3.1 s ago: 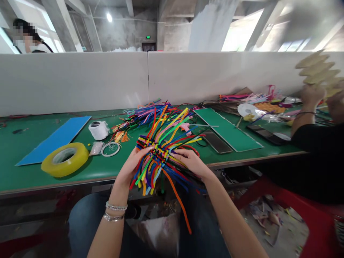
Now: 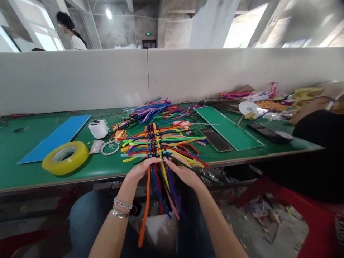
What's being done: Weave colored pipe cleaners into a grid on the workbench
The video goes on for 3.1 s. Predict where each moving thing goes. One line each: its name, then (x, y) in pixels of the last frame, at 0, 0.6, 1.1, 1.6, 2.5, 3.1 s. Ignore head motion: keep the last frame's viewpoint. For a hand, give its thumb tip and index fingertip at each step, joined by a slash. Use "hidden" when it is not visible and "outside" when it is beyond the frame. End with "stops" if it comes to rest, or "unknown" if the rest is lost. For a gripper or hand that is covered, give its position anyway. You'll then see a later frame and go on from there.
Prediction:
woven multicolored pipe cleaner grid: (155, 143) (157, 146) (157, 147) (159, 147) (167, 147) (177, 146)
left hand: (161, 158)/(164, 158) (168, 170)/(168, 155) (168, 164)/(169, 152) (169, 167)/(173, 157) (169, 166)/(173, 164) (166, 153)/(161, 166)
right hand: (168, 161)/(165, 161) (170, 157)/(166, 165) (169, 158)/(163, 152) (170, 156)/(167, 165) (158, 176)/(155, 179) (164, 168)/(162, 176)

